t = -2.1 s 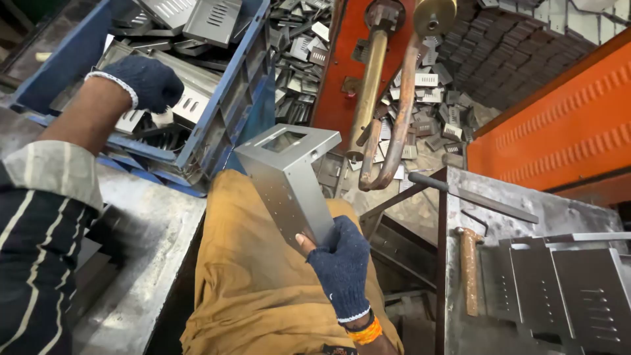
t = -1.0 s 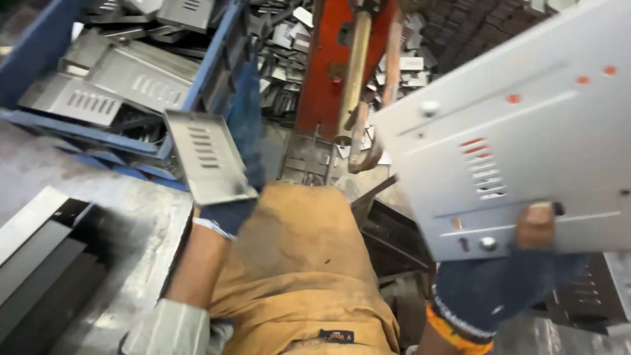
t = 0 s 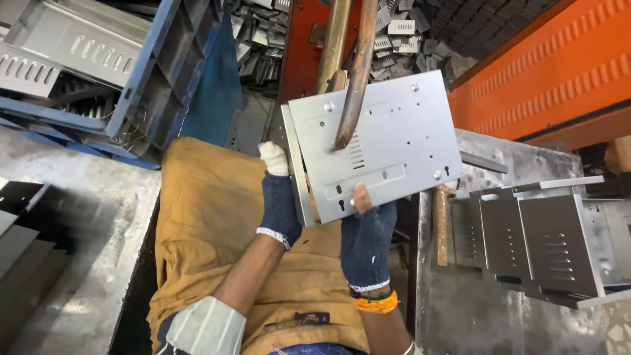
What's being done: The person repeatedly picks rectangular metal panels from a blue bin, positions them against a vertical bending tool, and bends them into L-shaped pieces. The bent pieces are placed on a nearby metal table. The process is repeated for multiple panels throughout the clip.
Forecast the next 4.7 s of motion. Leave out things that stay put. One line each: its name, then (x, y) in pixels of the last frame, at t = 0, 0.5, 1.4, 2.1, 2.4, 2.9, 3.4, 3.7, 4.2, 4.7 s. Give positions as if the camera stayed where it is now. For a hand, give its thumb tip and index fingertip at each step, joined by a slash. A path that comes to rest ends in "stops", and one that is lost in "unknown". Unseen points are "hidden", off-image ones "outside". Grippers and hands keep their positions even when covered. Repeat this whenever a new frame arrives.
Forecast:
large perforated sheet-metal chassis: (375, 143) (375, 142) (385, 84) (399, 94) (380, 126) (385, 124) (399, 112) (404, 110) (399, 96) (393, 85)
small louvered metal end panel: (297, 166) (301, 170) (308, 97) (316, 119) (317, 188) (351, 195) (366, 183) (368, 182) (369, 166) (380, 170)
left hand: (273, 153)/(303, 166) (280, 156)/(308, 145) (322, 115)/(310, 88) (346, 146)/(306, 93) (282, 136)/(283, 102) (309, 161)/(325, 131) (323, 145)/(333, 135) (324, 150)/(329, 140) (322, 149)/(333, 128) (361, 176)/(334, 123)
right hand: (361, 190)/(375, 166) (365, 187)/(381, 159) (373, 127)/(376, 112) (384, 145)/(381, 127) (386, 178)/(394, 143) (412, 149)/(402, 132) (410, 140)/(415, 117) (410, 144)/(421, 115) (419, 124)/(426, 96) (419, 111)/(413, 81)

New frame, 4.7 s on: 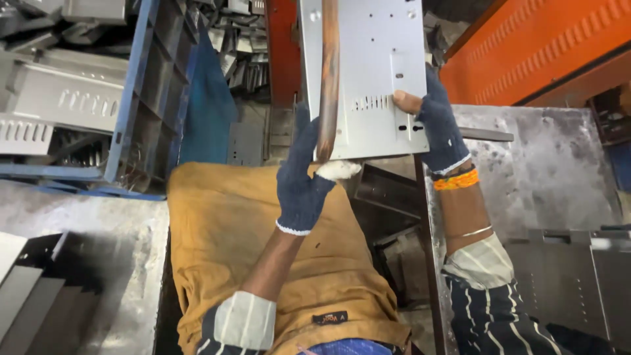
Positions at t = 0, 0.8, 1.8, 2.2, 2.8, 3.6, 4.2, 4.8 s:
large perforated sheet-metal chassis: (367, 74) (322, 81) (357, 87) (345, 169) (408, 122) (423, 123) (406, 129) (279, 170)
small louvered metal end panel: (370, 161) (323, 171) (333, 168) (303, 149) (296, 140) (305, 138) (296, 158) (324, 209)
left hand: (352, 170)/(315, 123) (302, 181)/(269, 131) (324, 161)/(267, 121) (298, 128)/(289, 103) (318, 175)/(293, 101) (308, 137)/(300, 99) (277, 146)/(278, 120) (240, 200)/(246, 221)
right hand: (398, 95)/(388, 65) (357, 113)/(358, 80) (389, 110)/(374, 102) (344, 122)/(349, 127) (341, 130)/(360, 144) (344, 143)/(360, 150) (335, 140)/(349, 148) (403, 194)/(389, 186)

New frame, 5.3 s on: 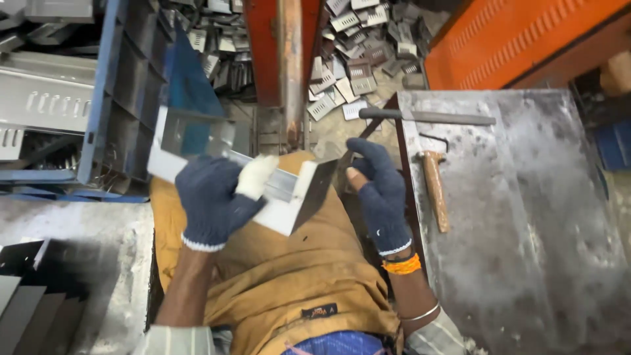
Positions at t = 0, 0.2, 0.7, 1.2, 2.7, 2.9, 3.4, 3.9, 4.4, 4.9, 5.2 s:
large perforated sheet-metal chassis: (232, 168) (158, 109) (139, 81) (153, 72) (434, 194) (554, 161) (351, 215) (351, 215) (351, 215) (351, 215) hidden
small louvered metal end panel: (315, 189) (301, 140) (295, 117) (301, 123) (489, 224) (501, 207) (462, 178) hidden hidden hidden hidden
second large perforated sheet-metal chassis: (20, 258) (20, 258) (20, 258) (20, 258) (20, 258) (20, 258) (20, 258) (20, 258) outside outside outside
left hand: (266, 186)/(247, 176) (257, 126)/(240, 136) (259, 120)/(242, 116) (273, 123)/(252, 119) (445, 254)/(451, 222) (428, 237)/(446, 199) (350, 198)/(349, 179) (125, 248)/(104, 219) (33, 308)/outside outside (42, 272)/outside
right hand: (356, 173)/(355, 146) (302, 165)/(308, 113) (282, 156)/(300, 97) (297, 157)/(305, 108) (504, 178)/(476, 192) (556, 173)/(542, 186) (410, 163)/(430, 149) (186, 255)/(182, 245) (175, 272)/(173, 264) (135, 263)/(118, 251) (66, 264)/(8, 249)

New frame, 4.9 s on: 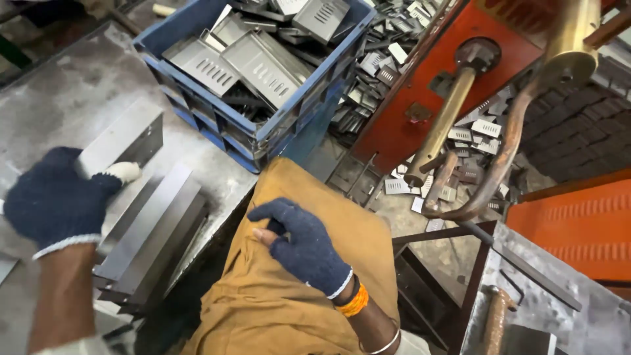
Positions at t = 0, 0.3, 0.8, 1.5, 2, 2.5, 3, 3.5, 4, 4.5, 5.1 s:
second large perforated sheet-metal chassis: (108, 153) (208, 154) (347, 178) (568, 175) (533, 247) (485, 227) (500, 232) (494, 231) (486, 231) (484, 232) (488, 228)
second small louvered metal end panel: (261, 71) (261, 71) (270, 71) (288, 103) (362, 196) (362, 215) (386, 209) (384, 207) (386, 206) (382, 205) (395, 210)
left hand: (130, 177)/(86, 175) (229, 206)/(216, 158) (251, 83)/(257, 74) (268, 87)/(287, 98) (349, 188)/(389, 198) (346, 194)/(362, 218) (377, 183)/(408, 184) (372, 181)/(395, 177) (372, 182)/(402, 190) (370, 180)/(390, 191) (391, 198)/(394, 180)
right hand: (258, 233)/(254, 215) (234, 206)/(222, 173) (339, 220)/(367, 221) (482, 246)/(497, 231) (524, 277)/(511, 245) (453, 257)/(456, 240) (454, 256)/(458, 241) (450, 257)/(455, 242) (442, 258)/(450, 240) (445, 259)/(448, 238) (448, 260)/(455, 243)

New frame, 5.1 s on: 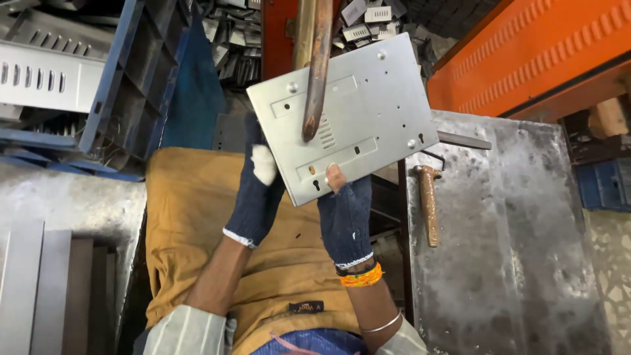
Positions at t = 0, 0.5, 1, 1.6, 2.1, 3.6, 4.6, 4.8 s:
second large perforated sheet-metal chassis: (342, 118) (344, 82) (345, 75) (340, 66) (346, 68) (341, 95) (359, 86) (362, 86)
second small louvered metal end panel: (269, 148) (276, 112) (275, 98) (272, 94) (274, 97) (295, 162) (331, 169) (332, 168)
left hand: (257, 139)/(266, 118) (307, 187)/(258, 80) (307, 171)/(258, 70) (309, 166)/(252, 71) (309, 166)/(256, 70) (253, 120)/(260, 98) (281, 136)/(297, 113) (282, 136)/(299, 114)
right hand: (336, 167)/(341, 147) (340, 127)/(339, 108) (338, 125)/(348, 104) (338, 112)/(338, 103) (337, 116)/(342, 96) (367, 136)/(360, 114) (388, 119)/(383, 95) (387, 121)/(388, 96)

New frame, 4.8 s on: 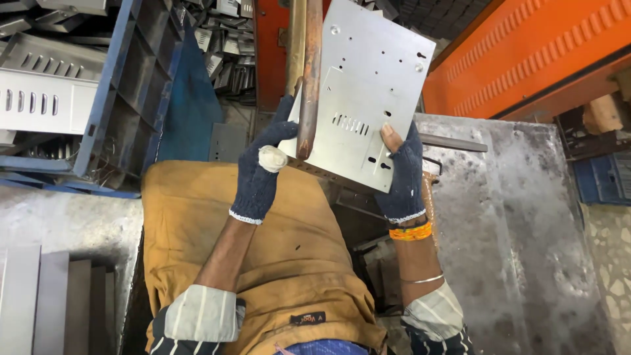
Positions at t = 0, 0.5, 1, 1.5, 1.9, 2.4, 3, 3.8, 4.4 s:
second large perforated sheet-metal chassis: (359, 97) (363, 96) (362, 92) (361, 90) (347, 82) (337, 94) (309, 92) (343, 119) (309, 177)
second small louvered metal end panel: (333, 178) (337, 179) (339, 176) (345, 173) (354, 166) (336, 174) (301, 178) (298, 178) (274, 159)
left hand: (282, 150)/(298, 127) (287, 147)/(302, 125) (290, 153)/(299, 134) (295, 157)/(303, 136) (316, 180)/(301, 140) (318, 175)/(278, 127) (268, 178)/(250, 139) (285, 168)/(263, 145) (264, 126)/(269, 123)
right hand: (386, 130)/(385, 105) (391, 131)/(388, 107) (388, 128)/(388, 101) (398, 117)/(385, 91) (388, 99)/(376, 84) (378, 109)/(369, 92) (348, 110)/(343, 90) (367, 140)/(358, 129) (323, 126)/(330, 137)

